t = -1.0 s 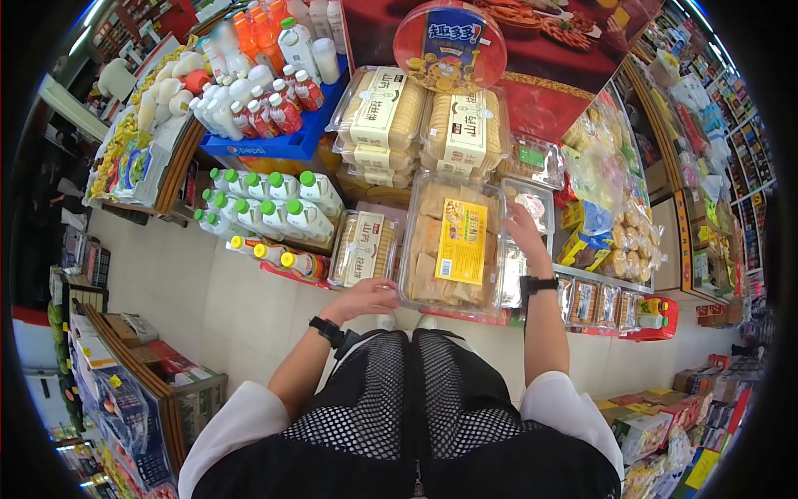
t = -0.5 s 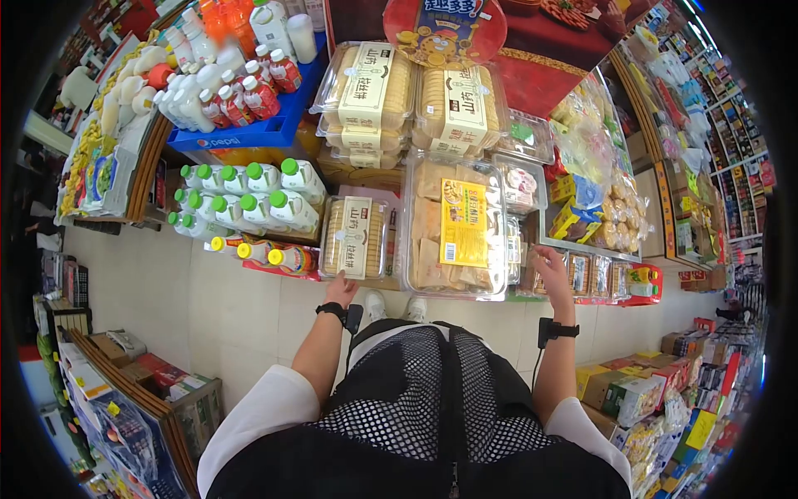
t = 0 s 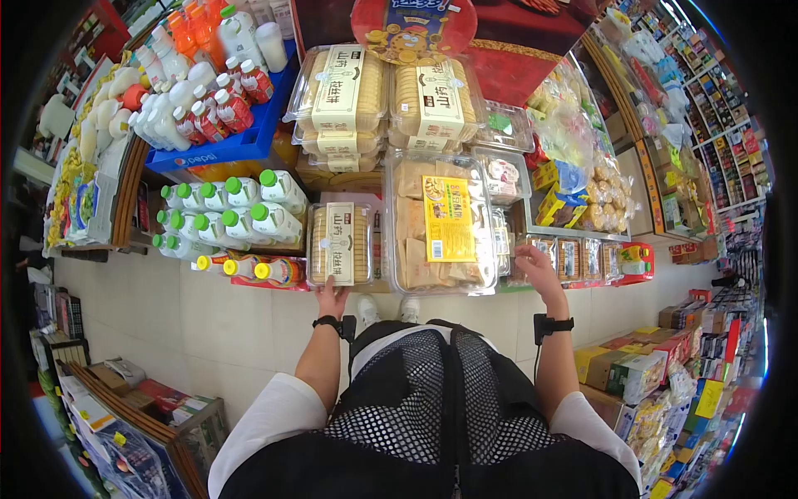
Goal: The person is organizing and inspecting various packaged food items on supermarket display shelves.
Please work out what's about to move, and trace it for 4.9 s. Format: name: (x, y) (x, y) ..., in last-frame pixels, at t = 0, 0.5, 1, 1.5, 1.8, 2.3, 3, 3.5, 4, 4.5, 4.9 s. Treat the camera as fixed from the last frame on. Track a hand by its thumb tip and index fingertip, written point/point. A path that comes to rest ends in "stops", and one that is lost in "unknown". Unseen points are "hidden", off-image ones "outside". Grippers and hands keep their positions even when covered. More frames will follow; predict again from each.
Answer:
clear biscuit box with cream label: (340, 243) (339, 242) (332, 244) (323, 247) (311, 255) (413, 211) (454, 224) stops
left hand: (331, 277)/(330, 276) (332, 280)/(320, 278) (335, 289)/(328, 286) (331, 288)/(321, 282) (321, 310)/(317, 293) (373, 322)/(372, 271) (385, 258)/(392, 251) (411, 246)/(410, 227) (415, 262)/(411, 233) stops
right hand: (518, 259)/(516, 250) (425, 222)/(418, 211) (324, 208)/(326, 204) (329, 214)/(324, 203) (316, 213)/(312, 200) (400, 138)/(397, 111) (463, 185)/(459, 156) (493, 229)/(502, 200) (487, 220)/(498, 194) (488, 225)/(482, 216) (491, 223)/(483, 215)

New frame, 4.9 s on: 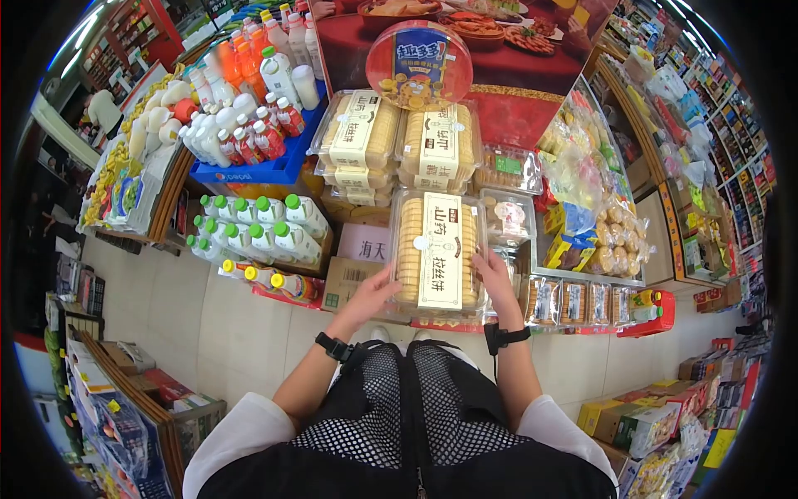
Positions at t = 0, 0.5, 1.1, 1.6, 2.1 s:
clear biscuit box with cream label: (438, 252) (363, 251) (341, 268) (356, 273) (348, 268)
left hand: (400, 286)/(398, 263) (324, 300)/(321, 265) (315, 296)/(317, 276) (324, 296)/(328, 282) (392, 279)/(391, 263)
right hand: (476, 257)/(471, 250) (420, 256)/(417, 233) (472, 272)/(466, 265) (488, 298)/(483, 293) (478, 273)/(486, 264)

